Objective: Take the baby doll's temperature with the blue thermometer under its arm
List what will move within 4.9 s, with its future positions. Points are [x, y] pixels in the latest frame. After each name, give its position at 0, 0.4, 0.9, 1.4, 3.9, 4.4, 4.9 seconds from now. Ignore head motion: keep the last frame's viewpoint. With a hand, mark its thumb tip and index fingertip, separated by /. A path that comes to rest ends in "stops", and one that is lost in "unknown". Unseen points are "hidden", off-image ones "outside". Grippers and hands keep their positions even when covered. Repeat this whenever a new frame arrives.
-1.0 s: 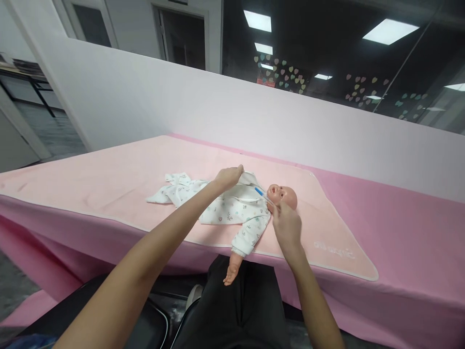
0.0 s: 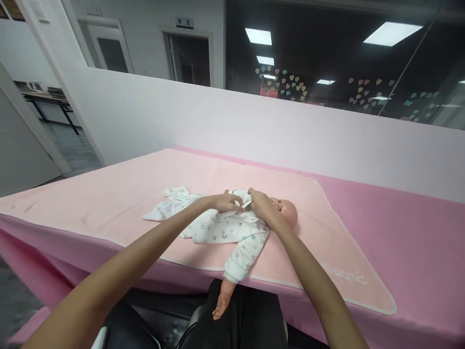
blue-tipped thermometer: hidden hidden hidden hidden hidden [266, 157] [257, 162]
left hand: [244, 206]/[242, 206] [251, 194]/[243, 200] [249, 197]/[239, 200] [248, 197]/[238, 201] [247, 196]/[246, 189] [257, 212]/[258, 206] [251, 202]/[255, 201]
right hand: [257, 201]/[251, 200] [256, 213]/[254, 215] [289, 198]/[284, 202] [298, 198]/[292, 198] [253, 182]/[254, 185] [293, 166]/[292, 158] [284, 165]/[282, 162]

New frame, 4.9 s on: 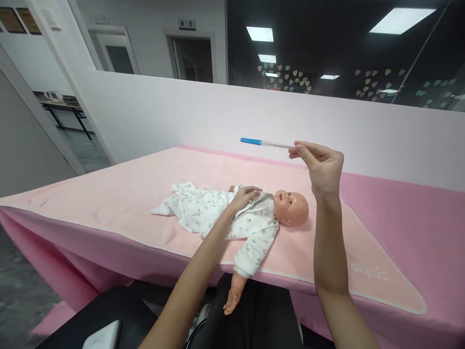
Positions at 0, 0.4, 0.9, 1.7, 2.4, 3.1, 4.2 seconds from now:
blue-tipped thermometer: [268, 143] [265, 155] [285, 208] [305, 247] stops
left hand: [259, 194]/[263, 193] [255, 193]/[261, 192] [263, 194]/[267, 196] [263, 198]/[264, 197] [261, 203]/[263, 204] [263, 205]/[265, 204] [257, 208]/[257, 201]
right hand: [298, 146]/[294, 144] [293, 145]/[288, 152] [303, 198]/[302, 203] [274, 215]/[264, 213] [264, 206]/[258, 200] [266, 206]/[261, 202] [265, 206]/[262, 206]

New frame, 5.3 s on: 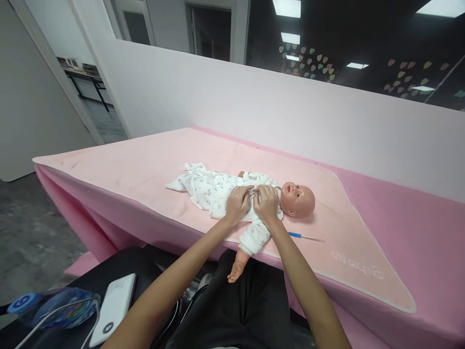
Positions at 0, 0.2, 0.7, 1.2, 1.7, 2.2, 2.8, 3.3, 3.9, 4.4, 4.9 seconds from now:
left hand: [248, 192]/[255, 188] [252, 193]/[255, 189] [254, 193]/[256, 191] [253, 194]/[252, 194] [250, 196]/[251, 195] [251, 195]/[252, 193] [249, 198]/[250, 199] [251, 194]/[252, 195] [252, 196]/[253, 195] [218, 187]/[223, 185] [234, 197]/[240, 192]
right hand: [258, 193]/[254, 193] [259, 192]/[255, 192] [259, 191]/[255, 192] [257, 191]/[255, 195] [259, 191]/[256, 194] [259, 191]/[256, 194] [256, 193]/[255, 195] [257, 192]/[254, 194] [258, 191]/[255, 193] [252, 195]/[245, 190] [240, 196]/[239, 193]

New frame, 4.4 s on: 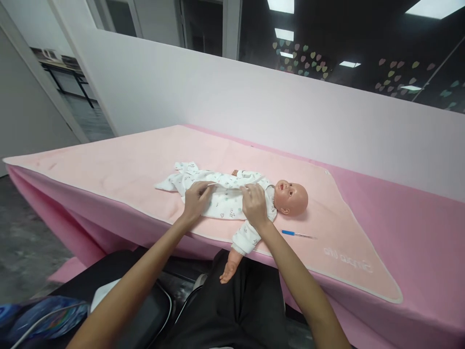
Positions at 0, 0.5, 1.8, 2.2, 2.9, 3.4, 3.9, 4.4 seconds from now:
blue-tipped thermometer: [297, 235] [297, 235] [297, 235] [297, 235] [297, 235] [297, 235] [296, 226] [291, 221]
left hand: [210, 187]/[214, 185] [227, 197]/[232, 192] [226, 197]/[229, 195] [226, 196]/[229, 194] [228, 196]/[230, 193] [214, 188]/[219, 186] [214, 188]/[220, 189] [215, 188]/[220, 190]
right hand: [245, 194]/[237, 190] [233, 196]/[231, 193] [232, 193]/[231, 195] [232, 193]/[231, 195] [237, 191]/[235, 193] [311, 242]/[313, 234] [309, 219]/[308, 222] [305, 219]/[303, 224]

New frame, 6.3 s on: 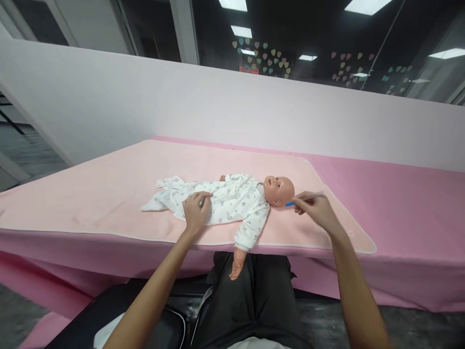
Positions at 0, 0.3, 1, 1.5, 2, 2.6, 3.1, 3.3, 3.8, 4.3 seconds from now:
blue-tipped thermometer: [300, 201] [286, 222] [289, 221] [286, 218] stops
left hand: [207, 197]/[213, 197] [207, 197]/[213, 197] [210, 199]/[215, 198] [255, 188]/[257, 188] [250, 191]/[252, 188] [250, 189]/[252, 192] [248, 190]/[250, 183] [246, 192]/[249, 184] [231, 195]/[234, 193] [236, 196]/[237, 195]
right hand: [295, 199]/[294, 205] [286, 216]/[286, 225] [290, 215]/[287, 223] [293, 213]/[287, 209] [251, 194]/[243, 183] [255, 190]/[250, 184] [256, 189]/[252, 184] [256, 189]/[252, 184] [258, 188]/[254, 181] [242, 196]/[238, 195]

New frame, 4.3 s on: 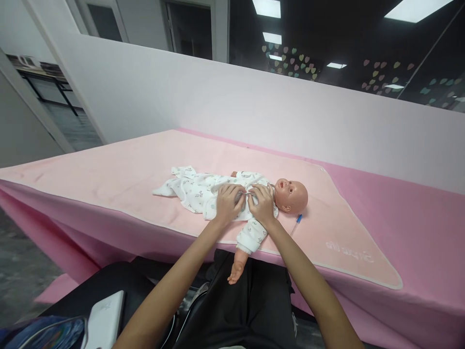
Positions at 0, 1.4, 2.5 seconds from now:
left hand: [245, 194]/[246, 194] [245, 193]/[246, 192] [229, 199]/[229, 193]

